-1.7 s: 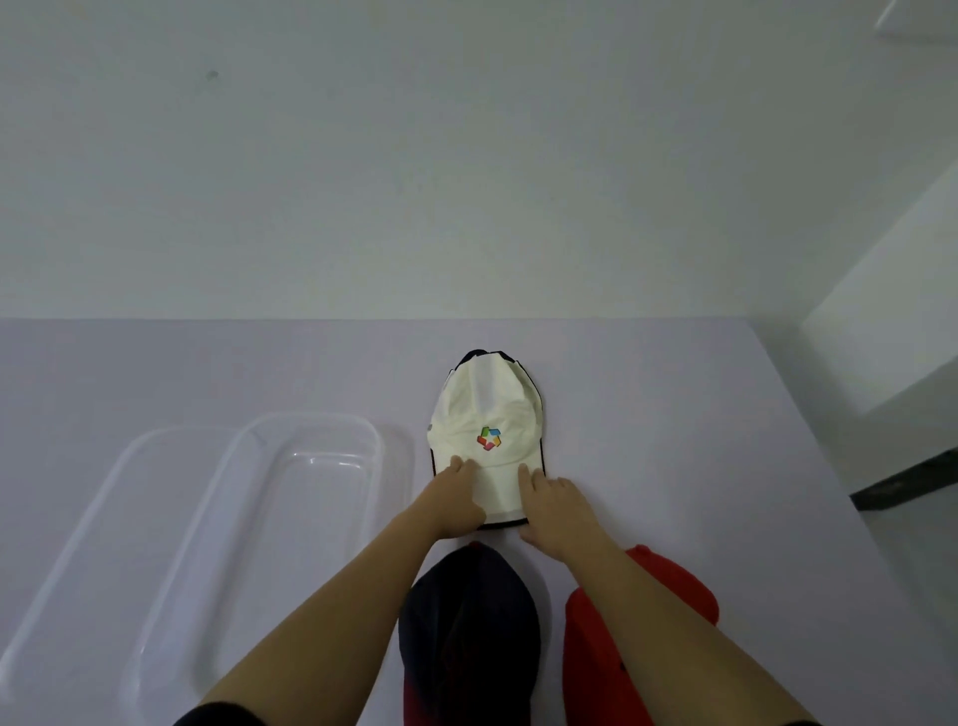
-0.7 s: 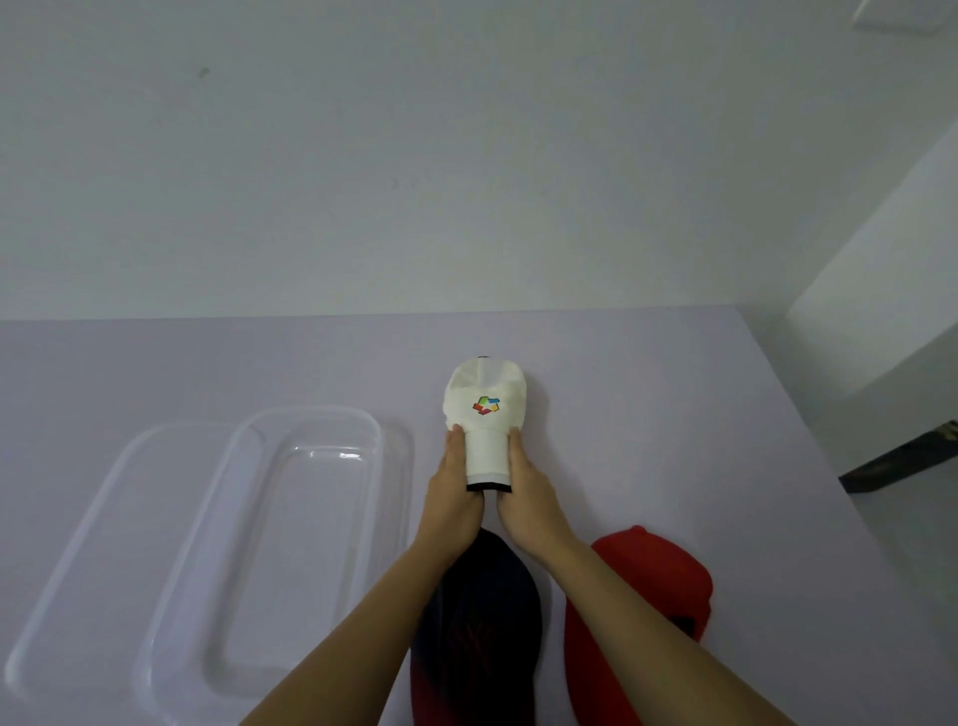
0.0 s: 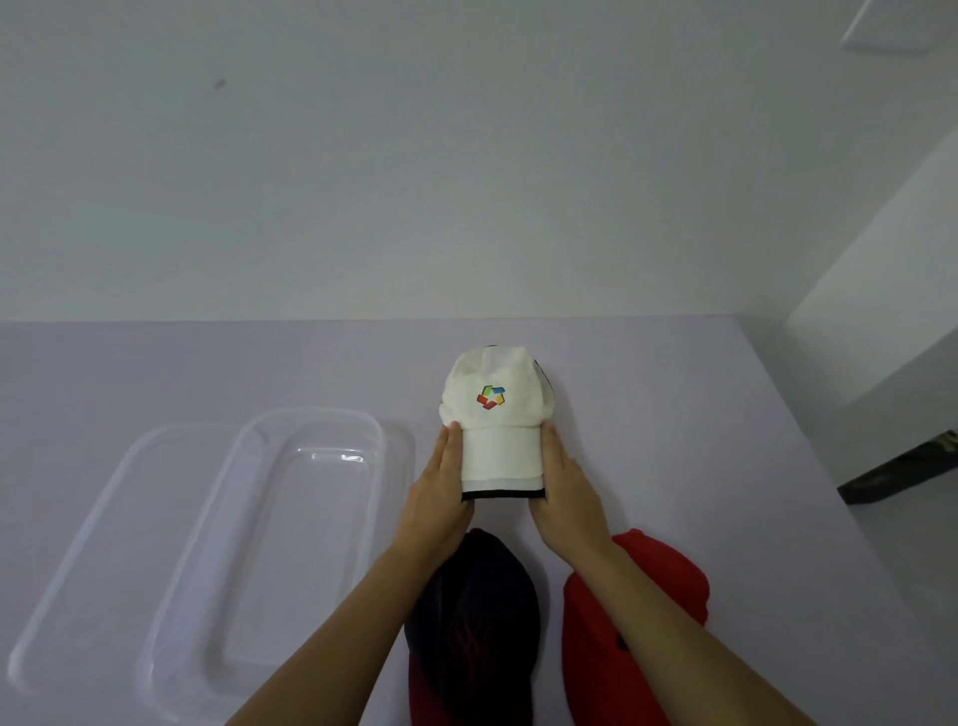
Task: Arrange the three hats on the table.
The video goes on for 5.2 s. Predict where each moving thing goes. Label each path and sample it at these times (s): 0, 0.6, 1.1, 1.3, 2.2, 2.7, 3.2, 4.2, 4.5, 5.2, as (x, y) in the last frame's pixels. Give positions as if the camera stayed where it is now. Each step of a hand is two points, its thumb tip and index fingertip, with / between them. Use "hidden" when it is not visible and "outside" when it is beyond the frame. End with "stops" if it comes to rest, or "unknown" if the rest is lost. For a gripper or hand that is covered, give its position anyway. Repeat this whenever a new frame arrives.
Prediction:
white cap with colorful logo: (497, 419) (484, 428) (515, 421) (502, 419) (493, 458) (506, 423) (498, 444) (489, 464) stops
left hand: (465, 477)/(456, 417) (453, 491)/(443, 426) (460, 515)/(469, 419) (455, 416)/(421, 353) (500, 380)/(496, 389) (453, 403)/(482, 408) (456, 428)/(467, 432) (457, 413)/(449, 421) (477, 432)/(466, 405) (502, 407)/(486, 420)
right hand: (523, 476)/(539, 419) (512, 485)/(511, 427) (556, 452)/(542, 434) (553, 440)/(542, 418) (552, 416)/(520, 416) (575, 409)/(533, 403) (551, 436)/(506, 430) (545, 441)/(521, 441) (552, 442)/(533, 441) (535, 443)/(528, 440)

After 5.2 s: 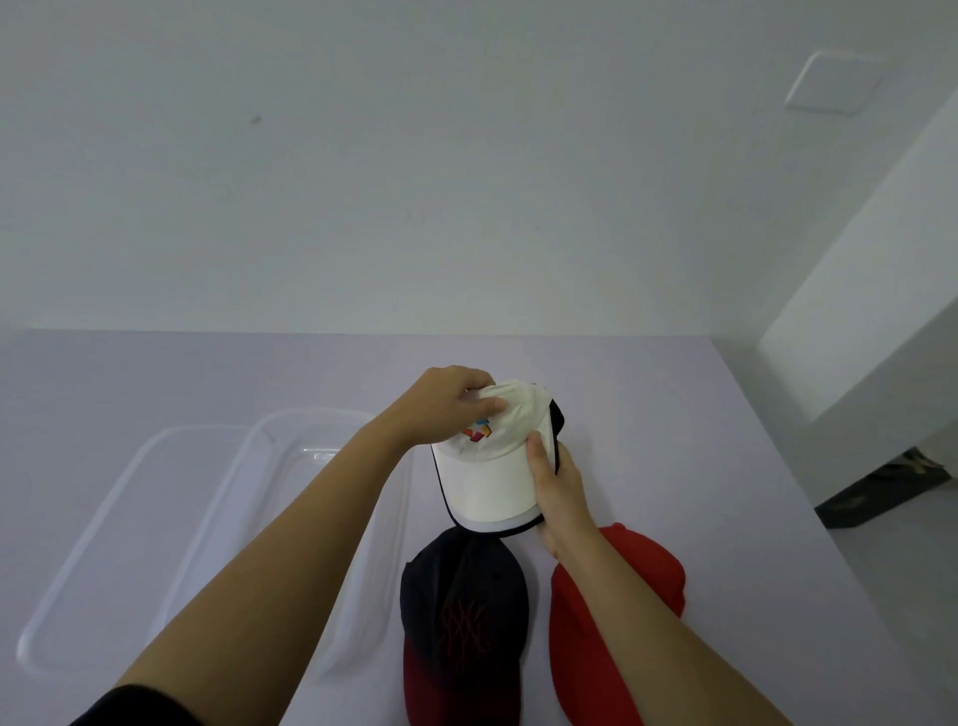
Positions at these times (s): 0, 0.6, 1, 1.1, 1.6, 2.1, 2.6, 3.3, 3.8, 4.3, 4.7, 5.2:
white cap with colorful logo: (493, 455) (499, 437) (491, 433) (485, 439) (480, 465) stops
left hand: (500, 399)/(485, 411) (458, 372)/(441, 358) (453, 458)/(463, 436) (452, 468)/(461, 446) (448, 471)/(434, 470) (463, 474)/(453, 472) (450, 421)/(453, 407) (458, 421)/(465, 419) (453, 418)/(452, 408) (440, 411)/(444, 416) (438, 413)/(435, 420) (448, 413)/(448, 394)
right hand: (528, 435)/(522, 434) (545, 426)/(522, 430) (503, 437)/(513, 442) (493, 453)/(504, 445) (487, 474)/(531, 466) (484, 469)/(526, 440) (504, 423)/(504, 399) (494, 423)/(488, 417) (499, 419)/(504, 409) (514, 418)/(511, 419) (510, 421)/(512, 422) (519, 420)/(520, 407)

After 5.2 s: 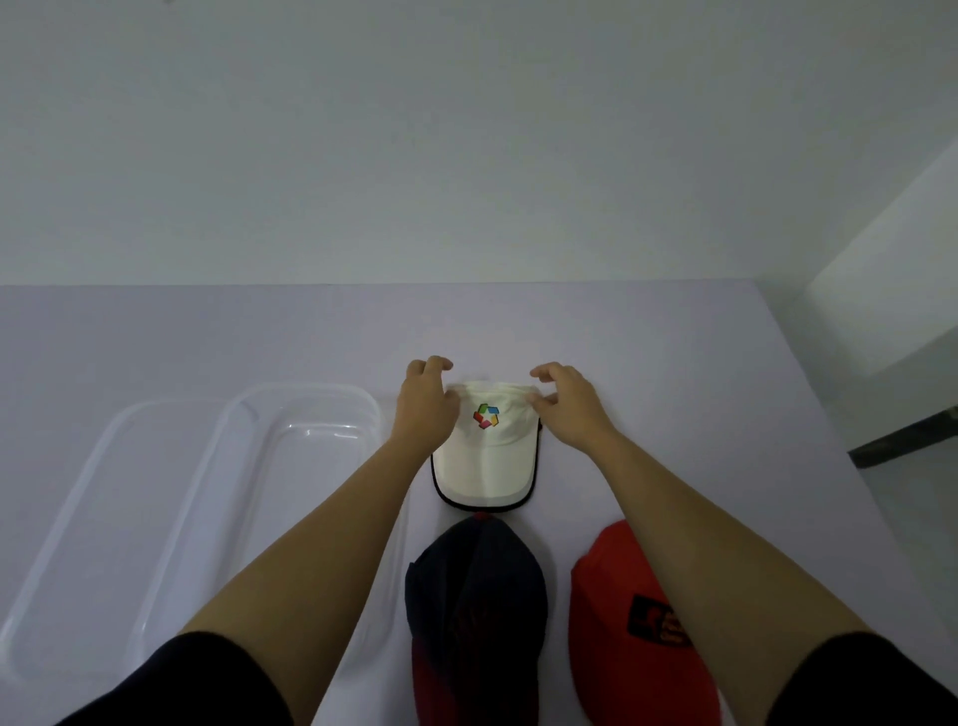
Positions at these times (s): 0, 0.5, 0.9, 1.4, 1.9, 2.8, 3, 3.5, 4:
red cap with black patch: (642, 626) (642, 626) (639, 629) (647, 615) (652, 614) (654, 635) (656, 638) (661, 633) (668, 639)
left hand: (451, 389)/(449, 365) (573, 489)/(573, 501) (615, 553)/(609, 572) (603, 548)/(606, 564) (599, 555)/(602, 567) (587, 567)/(589, 560) (597, 568)/(603, 580) (598, 564)/(609, 560) (633, 556)/(634, 560)
right hand: (534, 394)/(534, 377) (711, 472)/(693, 481) (692, 560)/(686, 566) (709, 541)/(697, 552) (729, 558)/(719, 583) (707, 564)/(690, 578) (700, 566)/(695, 580) (709, 556)/(700, 569) (700, 545)/(689, 548)

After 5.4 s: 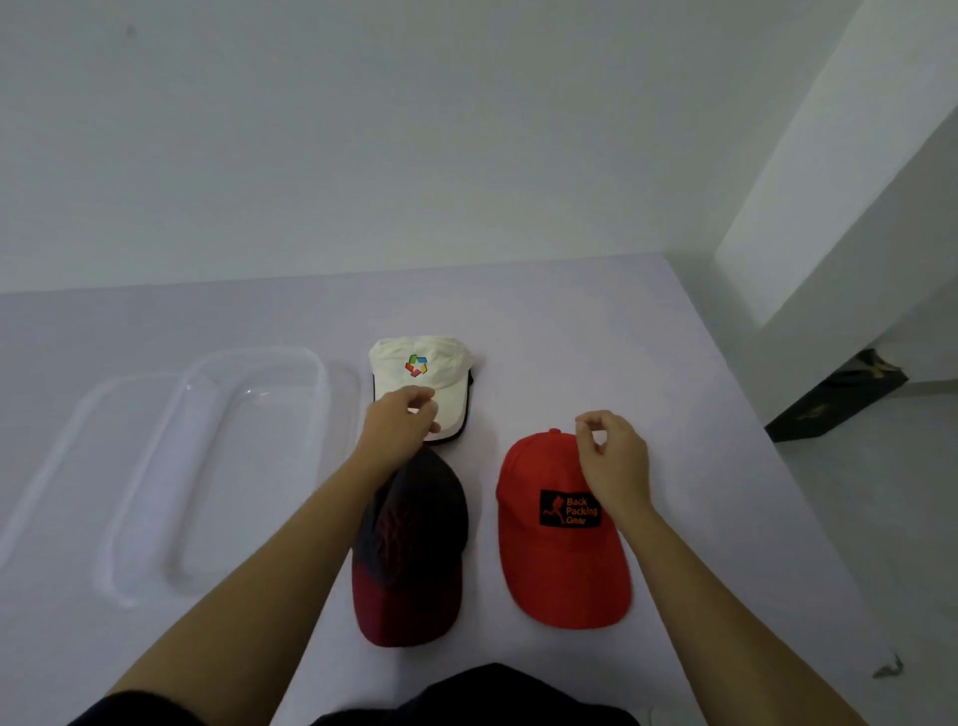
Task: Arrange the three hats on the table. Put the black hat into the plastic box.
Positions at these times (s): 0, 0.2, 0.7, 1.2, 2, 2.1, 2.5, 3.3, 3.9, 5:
black cap with maroon brim: (410, 546) (410, 546) (385, 551) (382, 532) (387, 502) (368, 500) (206, 492) (214, 508) (237, 506) (237, 506)
left hand: (422, 401)/(425, 390) (368, 422)/(369, 416) (387, 474)/(382, 491) (363, 428)/(370, 462) (388, 429)/(392, 443) (368, 435)/(379, 446) (227, 424)/(246, 428) (220, 456)/(227, 456) (225, 406)/(212, 369) (563, 477)/(550, 469)
right hand: (571, 424)/(564, 425) (450, 456)/(463, 438) (411, 516)/(434, 493) (435, 450)/(428, 462) (464, 406)/(439, 424) (450, 406)/(425, 422) (356, 417)/(325, 432) (269, 537)/(309, 482) (272, 486)/(322, 449) (533, 551)/(602, 465)

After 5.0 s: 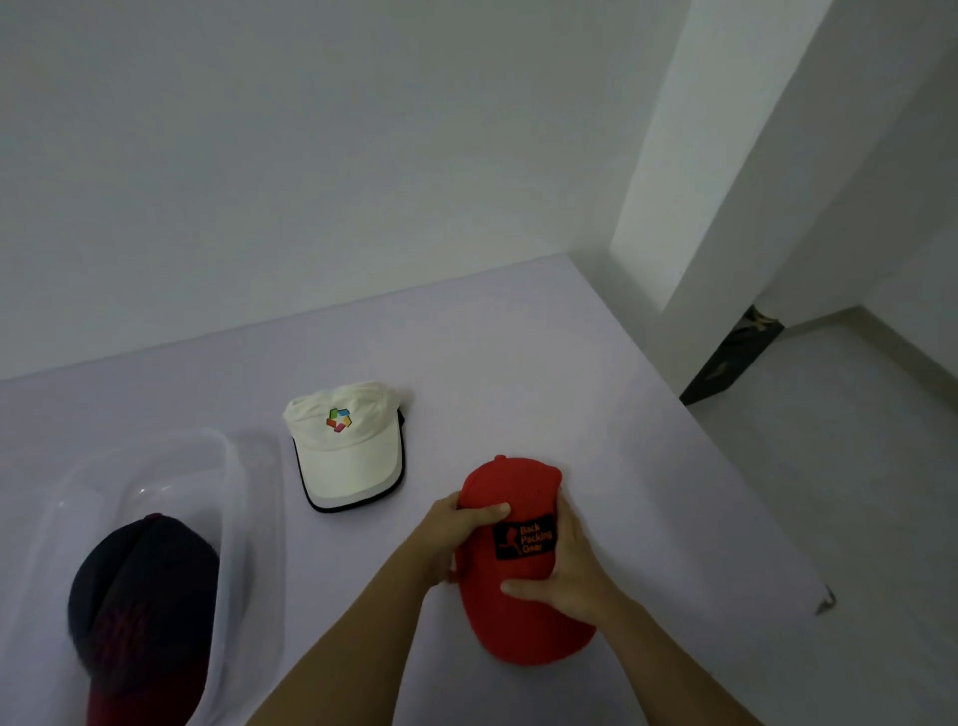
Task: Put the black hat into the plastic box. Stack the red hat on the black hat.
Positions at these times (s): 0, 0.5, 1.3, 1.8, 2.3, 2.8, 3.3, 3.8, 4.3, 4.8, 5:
red cap with black patch: (518, 555) (517, 558) (251, 510) outside outside (44, 527) (95, 514) (34, 524) (65, 522) (54, 516) (54, 516)
black cap with maroon brim: (145, 629) (145, 629) (145, 629) (123, 645) (116, 645) (100, 655) (135, 637) (114, 643) (146, 634) (166, 638) (166, 638)
left hand: (511, 505)/(497, 497) (495, 498)/(497, 488) (196, 457)/(224, 422) outside outside (40, 501)/(82, 472) (89, 520)/(107, 505) (39, 560)/(67, 553) (60, 552)/(59, 547) (181, 427)/(187, 401) (282, 422)/(269, 383)
right hand: (496, 589)/(547, 480) (495, 587)/(541, 484) (358, 498)/(391, 457) (82, 644)/(172, 522) (64, 700)/(140, 552) (72, 667)/(106, 586) (85, 630)/(151, 550) (89, 588)/(136, 569) (129, 562)/(170, 521) (295, 481)/(347, 436) (317, 492)/(380, 440)

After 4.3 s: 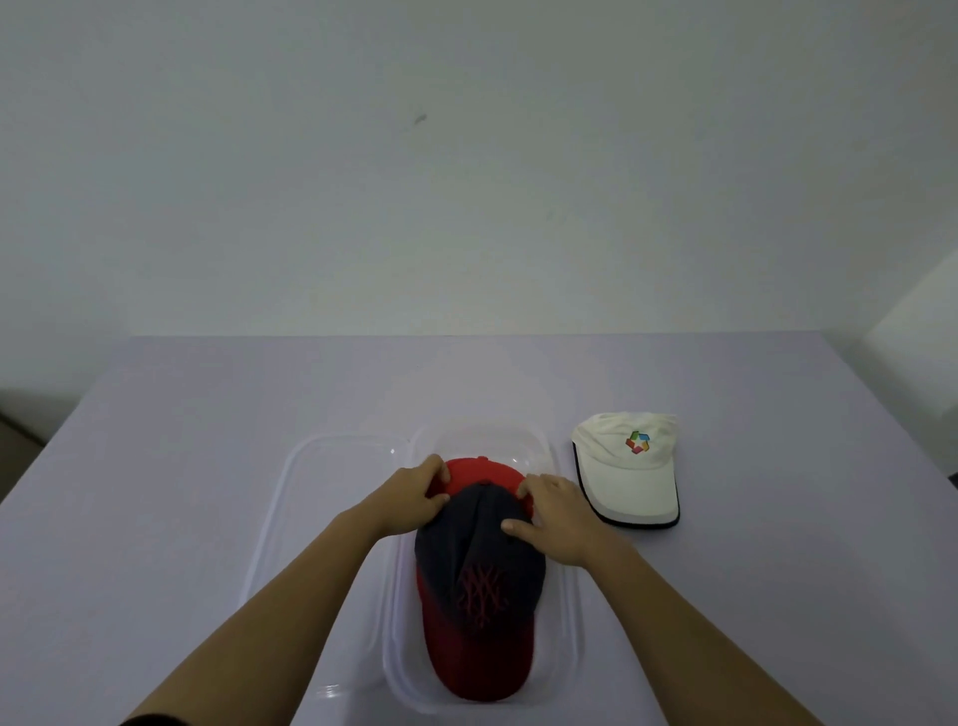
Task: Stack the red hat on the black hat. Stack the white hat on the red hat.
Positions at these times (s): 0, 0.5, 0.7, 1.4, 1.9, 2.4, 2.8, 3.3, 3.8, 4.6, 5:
white cap with colorful logo: (627, 467) (627, 467) (627, 467) (649, 462) (542, 356) (467, 365) (482, 394) (489, 452) (495, 457) (485, 447) (482, 435)
red cap with black patch: (482, 475) (490, 468) (490, 468) (490, 468) (490, 468) (490, 468) (460, 483) (461, 506) (473, 488) (480, 467) (480, 467)
left hand: (446, 496)/(444, 492) (562, 420)/(552, 397) (619, 436)/(591, 396) (653, 431)/(637, 429) (527, 331)/(518, 331) (443, 342)/(446, 341) (456, 392)/(464, 379) (478, 443)/(472, 442) (474, 462)/(467, 476) (451, 436)/(452, 433) (452, 477)/(449, 470)
right hand: (502, 523)/(517, 496) (618, 492)/(660, 463) (625, 508)/(677, 475) (639, 511)/(689, 474) (528, 509)/(557, 453) (483, 558)/(515, 480) (481, 582)/(499, 478) (480, 598)/(500, 480) (492, 565)/(497, 467) (520, 449)/(518, 439) (525, 483)/(534, 484)

